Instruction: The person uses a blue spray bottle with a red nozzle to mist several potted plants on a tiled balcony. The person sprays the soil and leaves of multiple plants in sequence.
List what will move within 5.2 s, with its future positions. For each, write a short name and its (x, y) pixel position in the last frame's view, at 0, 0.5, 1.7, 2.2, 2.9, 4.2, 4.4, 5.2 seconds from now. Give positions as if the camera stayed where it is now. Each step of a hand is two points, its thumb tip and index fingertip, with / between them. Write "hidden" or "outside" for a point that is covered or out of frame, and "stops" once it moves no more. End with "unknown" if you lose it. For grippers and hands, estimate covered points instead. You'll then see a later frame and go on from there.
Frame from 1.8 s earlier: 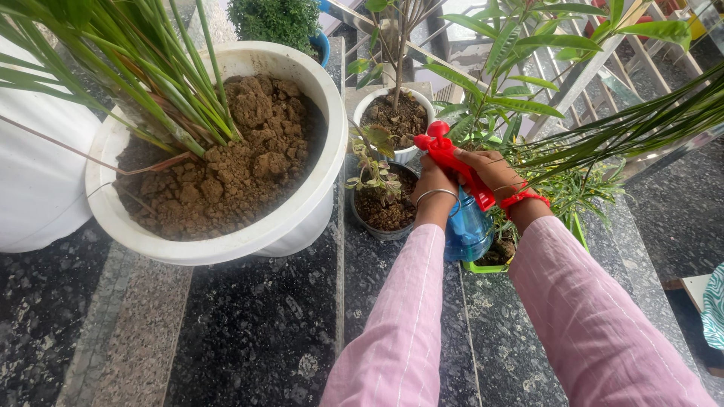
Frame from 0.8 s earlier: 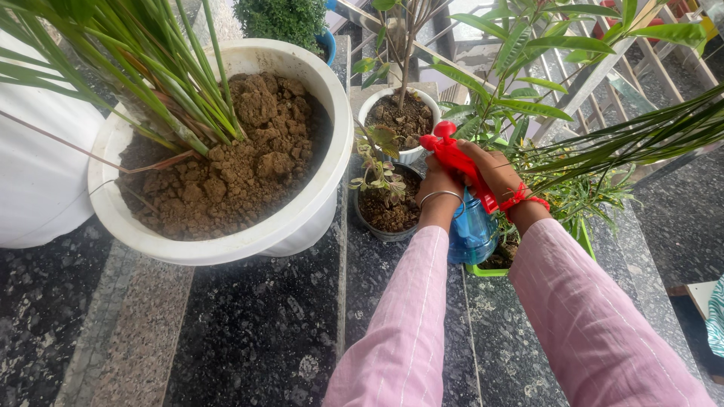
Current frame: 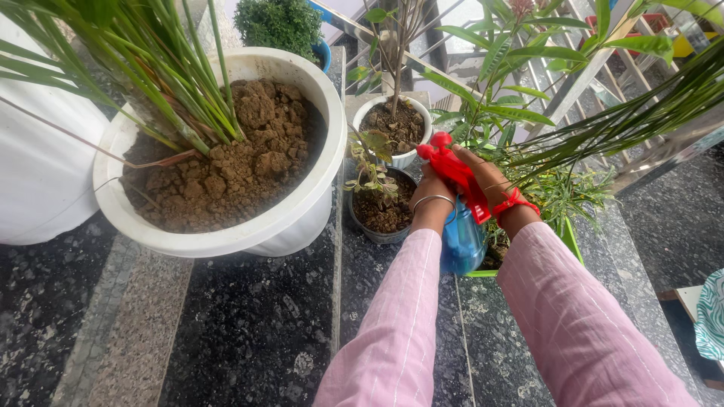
blue spray bottle with red pump head: (460, 218) (461, 237) (447, 238) (449, 237) (448, 230) stops
left hand: (453, 178)/(430, 169) (462, 200)/(427, 189) (442, 203)/(437, 211) (441, 208)/(428, 210) (438, 204)/(417, 202) (436, 201)/(415, 198) (439, 198)/(416, 197) (439, 195)/(428, 198)
right hand: (457, 151)/(447, 164) (452, 169)/(448, 187) (430, 168)/(425, 192) (433, 176)/(437, 200) (434, 173)/(437, 196) stops

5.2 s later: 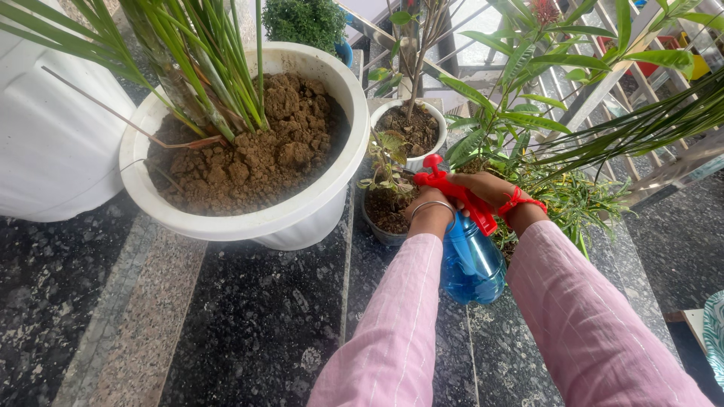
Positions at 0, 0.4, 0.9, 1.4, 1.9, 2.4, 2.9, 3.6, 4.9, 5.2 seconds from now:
left hand: (456, 199)/(443, 201) (458, 203)/(436, 198) (455, 200)/(443, 201) (451, 204)/(439, 207) (455, 194)/(453, 204) (455, 202)/(439, 199) (465, 204)/(452, 204) (457, 205)/(430, 199) stops
right hand: (448, 173)/(451, 200) (450, 172)/(448, 197) (448, 166)/(436, 191) (453, 179)/(450, 200) (448, 171)/(435, 190) (453, 176)/(448, 196) (455, 170)/(448, 196) (453, 178)/(452, 199) (451, 172)/(440, 194) (454, 178)/(450, 197)

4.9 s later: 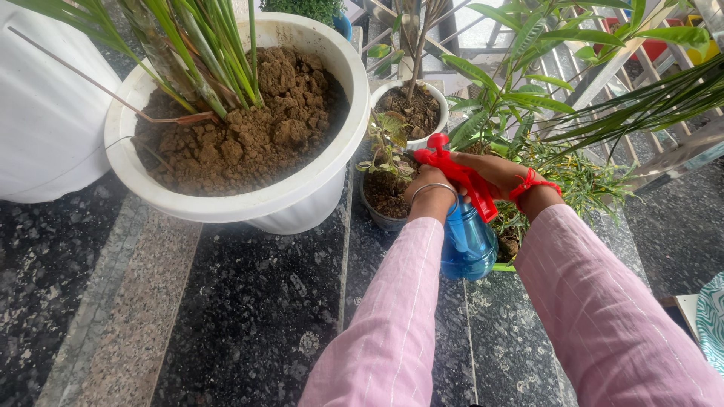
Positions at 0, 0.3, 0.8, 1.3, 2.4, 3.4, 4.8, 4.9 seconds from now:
left hand: (454, 187)/(429, 178) (461, 187)/(427, 179) (459, 188)/(428, 177) (461, 190)/(427, 177) (454, 188)/(430, 177) (452, 187)/(428, 176) (435, 150)/(430, 155) (443, 145)/(430, 146)

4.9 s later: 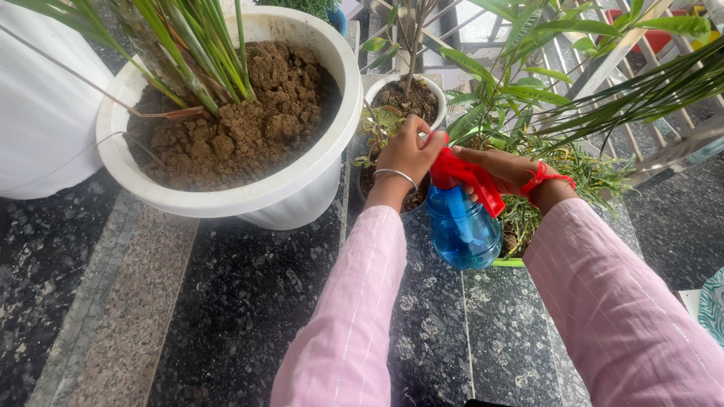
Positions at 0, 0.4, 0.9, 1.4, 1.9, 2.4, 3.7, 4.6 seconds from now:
blue spray bottle with red pump head: (457, 201) (460, 199) (459, 202) (460, 201) (461, 199) (463, 198) (469, 178) (466, 180)
left hand: (438, 138)/(425, 139) (455, 126)/(439, 124) (431, 66)/(415, 67) (422, 23)/(412, 25) (454, 73)/(441, 58) (462, 126)/(451, 116) (411, 181)/(405, 182) (418, 133)/(424, 150)
right hand: (461, 150)/(449, 174) (463, 151)/(450, 174) (458, 154)/(445, 171) (460, 155)/(442, 167) (465, 152)/(450, 173) (465, 145)/(456, 168) (491, 123)/(476, 139) (479, 123)/(467, 145)

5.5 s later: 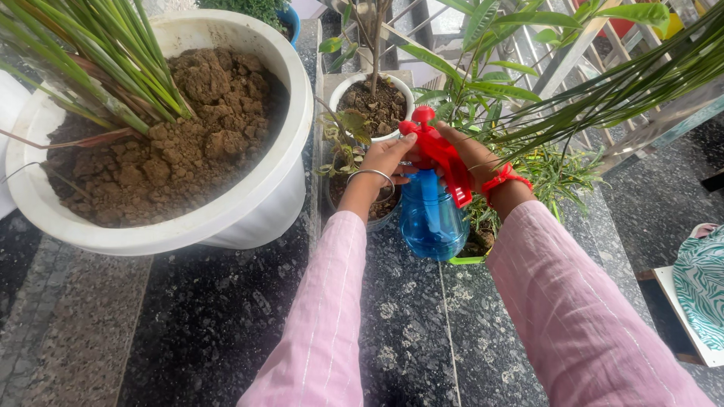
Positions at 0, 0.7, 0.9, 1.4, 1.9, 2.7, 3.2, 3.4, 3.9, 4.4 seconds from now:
left hand: (413, 134)/(418, 148) (391, 125)/(411, 154) (391, 126)/(411, 152) (392, 122)/(409, 150) (391, 123)/(408, 152) (393, 123)/(408, 146) (394, 121)/(405, 144) (395, 121)/(406, 144) (395, 124)/(403, 142) (398, 123)/(403, 138)
right hand: (442, 124)/(426, 151) (439, 126)/(425, 150) (437, 133)/(429, 154) (436, 131)/(428, 155) (437, 140)/(429, 155) (436, 135)/(428, 155) (438, 139)/(430, 156) (436, 137)/(427, 154) (430, 139)/(422, 159) (428, 136)/(419, 156)

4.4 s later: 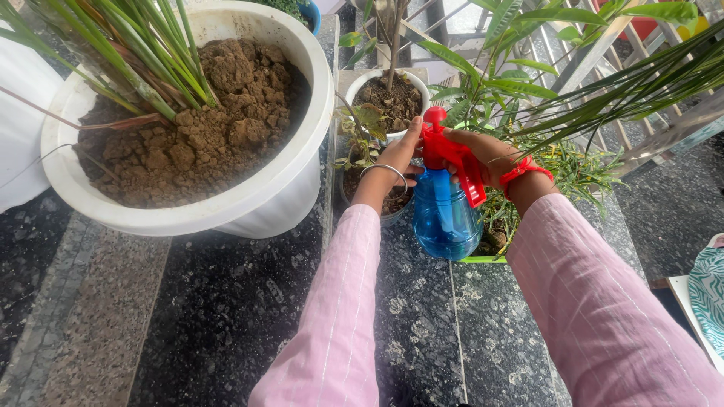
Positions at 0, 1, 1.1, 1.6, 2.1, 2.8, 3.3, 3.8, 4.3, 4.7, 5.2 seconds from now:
blue spray bottle with red pump head: (442, 187) (443, 186) (442, 186) (442, 187) (441, 187) (442, 188) (460, 181) (419, 156) (368, 187) (357, 179) (353, 182)
left hand: (417, 117)/(420, 134) (416, 120)/(422, 137) (416, 121)/(421, 140) (415, 121)/(419, 141) (415, 123)/(419, 143) (413, 121)/(421, 143) (432, 155)/(418, 168) (448, 125)/(421, 90) (392, 164)/(368, 145) (372, 154)/(355, 132) (376, 159)/(355, 136)
right hand: (446, 131)/(435, 151) (447, 128)/(437, 155) (449, 133)/(439, 154) (445, 128)/(437, 156) (446, 139)/(440, 157) (446, 133)/(436, 157) (470, 108)/(457, 124) (456, 47)/(441, 107) (368, 106)/(374, 152) (352, 104)/(366, 156) (357, 104)/(363, 156)

